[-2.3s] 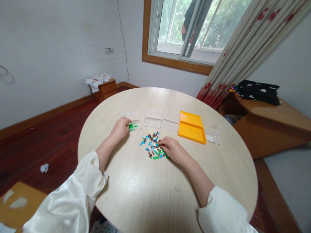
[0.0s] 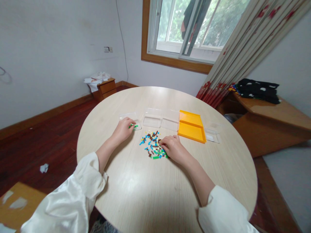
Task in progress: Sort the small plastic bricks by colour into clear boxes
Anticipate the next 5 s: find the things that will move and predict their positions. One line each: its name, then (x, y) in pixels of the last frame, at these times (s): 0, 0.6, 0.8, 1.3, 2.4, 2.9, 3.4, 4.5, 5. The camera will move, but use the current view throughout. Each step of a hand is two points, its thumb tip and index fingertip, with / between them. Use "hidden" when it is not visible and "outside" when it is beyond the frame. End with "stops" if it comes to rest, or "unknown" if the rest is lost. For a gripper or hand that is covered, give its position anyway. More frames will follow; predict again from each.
small green brick: hidden hidden hidden hidden hidden (156, 143) (154, 139) (130, 123) hidden
left hand: (133, 125)/(136, 125) (153, 136)/(152, 139) (154, 139)/(157, 141) (152, 138)/(153, 137) (152, 137)/(152, 137) (156, 144)/(156, 146) (155, 140)/(152, 144) (131, 124)/(132, 125) (136, 125)/(136, 126)
right hand: (162, 146)/(159, 148) (162, 141)/(159, 142) (159, 140)/(155, 142) (162, 142)/(156, 145) (163, 145)/(161, 148) (157, 140)/(156, 143) (158, 141)/(155, 142) (163, 144)/(162, 145) (164, 141)/(160, 143)

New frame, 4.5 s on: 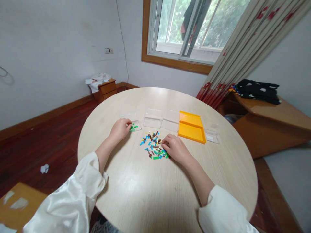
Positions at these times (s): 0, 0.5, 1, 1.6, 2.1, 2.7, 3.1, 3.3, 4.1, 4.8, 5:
small green brick: hidden (162, 142) (155, 141) (154, 142) (151, 139) (133, 124) (131, 125) hidden hidden hidden hidden
small green brick: hidden hidden hidden hidden hidden (155, 152) (155, 152) (155, 152) (155, 141) (133, 126) (133, 126)
left hand: (131, 125)/(132, 126) (136, 125)/(137, 126) (154, 143)/(156, 142) (153, 141)/(154, 143) (151, 140)/(151, 141) (132, 125)/(132, 125) (130, 126)/(131, 127) (132, 125)/(134, 126) (155, 143)/(154, 147) (132, 127)/(135, 127) (132, 126)/(134, 126)
right hand: (163, 144)/(162, 145) (164, 141)/(160, 143) (157, 141)/(155, 142) (154, 142)/(154, 144) (155, 144)/(154, 144) (158, 152)/(154, 156) (158, 153)/(155, 156) (159, 153)/(155, 156) (156, 144)/(154, 144) (161, 152)/(158, 155) (161, 152)/(159, 155)

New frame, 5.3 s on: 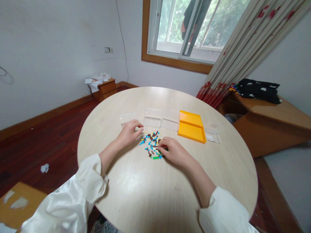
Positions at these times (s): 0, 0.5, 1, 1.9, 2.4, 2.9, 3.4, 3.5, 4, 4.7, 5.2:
small green brick: (158, 148) (155, 142) (154, 141) (134, 127) hidden hidden hidden hidden hidden hidden hidden
small green brick: hidden hidden hidden (152, 157) (153, 143) (153, 143) (137, 127) (134, 126) (132, 126) hidden hidden
small green brick: hidden hidden hidden hidden hidden hidden hidden hidden (159, 149) (156, 142) (147, 133)
left hand: (143, 129)/(144, 129) (155, 143)/(154, 142) (152, 141)/(153, 143) (137, 127)/(138, 128) (152, 140)/(150, 146) (154, 145)/(153, 147) (135, 127)/(133, 131) (133, 127)/(133, 131) (133, 126)/(133, 127) (154, 144)/(155, 144) (146, 134)/(148, 135)
right hand: (159, 147)/(159, 152) (157, 142)/(156, 145) (156, 142)/(155, 145) (152, 158)/(150, 159) (154, 146)/(152, 146) (154, 145)/(152, 145) (162, 155)/(160, 158) (163, 154)/(160, 158) (161, 149)/(159, 152) (157, 144)/(156, 144) (161, 147)/(161, 149)

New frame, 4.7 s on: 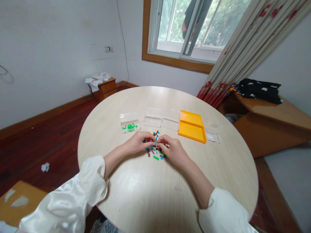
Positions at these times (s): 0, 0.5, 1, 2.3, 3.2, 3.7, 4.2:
small green brick: (156, 142) (148, 133) (132, 125) hidden hidden hidden hidden
small green brick: hidden hidden (165, 152) (157, 142) (132, 124) hidden hidden
small green brick: hidden hidden hidden hidden (162, 151) (160, 143) (156, 144)
left hand: (155, 144)/(156, 144) (147, 134)/(148, 135) (129, 127)/(132, 127) (158, 144)/(157, 143) (130, 125)/(132, 125) (151, 138)/(150, 139) (156, 145)/(155, 147)
right hand: (158, 144)/(157, 144) (162, 147)/(162, 149) (167, 151)/(165, 154) (158, 143)/(156, 145) (165, 152)/(163, 156) (161, 144)/(158, 145) (158, 145)/(155, 146)

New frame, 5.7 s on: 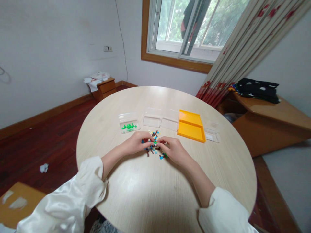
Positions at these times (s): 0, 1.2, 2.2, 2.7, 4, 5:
green brick: (166, 155) (169, 154) (168, 154) (168, 154) (155, 142) (128, 125)
left hand: (154, 143)/(153, 144) (128, 125)/(129, 125) (128, 123)/(129, 124) (129, 124)/(130, 124) (155, 144)/(153, 144) (126, 126)/(128, 124)
right hand: (157, 144)/(154, 145) (172, 156)/(167, 156) (172, 156)/(167, 156) (169, 156)/(167, 156) (158, 145)/(155, 142) (172, 152)/(170, 155)

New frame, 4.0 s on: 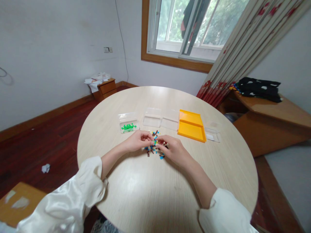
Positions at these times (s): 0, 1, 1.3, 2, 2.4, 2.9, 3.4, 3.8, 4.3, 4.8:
clear plastic box: (153, 117) (153, 117) (153, 117) (153, 117) (153, 117) (153, 117) (153, 117) (153, 117) (151, 120) (150, 124)
green brick: (155, 142) (128, 125) (128, 125) hidden hidden hidden hidden hidden hidden hidden
left hand: (155, 144)/(153, 144) (126, 126)/(129, 125) (126, 126)/(129, 124) (157, 141)/(154, 147) (158, 146)/(156, 146) (133, 126)/(134, 125) (131, 126)/(133, 124) (137, 124)/(140, 122) (144, 129)/(148, 128) (147, 133)/(150, 133)
right hand: (158, 145)/(155, 142) (171, 152)/(170, 155) (173, 152)/(171, 156) (159, 143)/(155, 144) (156, 145)/(153, 147) (163, 136)/(158, 134) (158, 134)/(154, 133) (160, 133)/(159, 135) (163, 129)/(161, 130) (160, 130)/(159, 131)

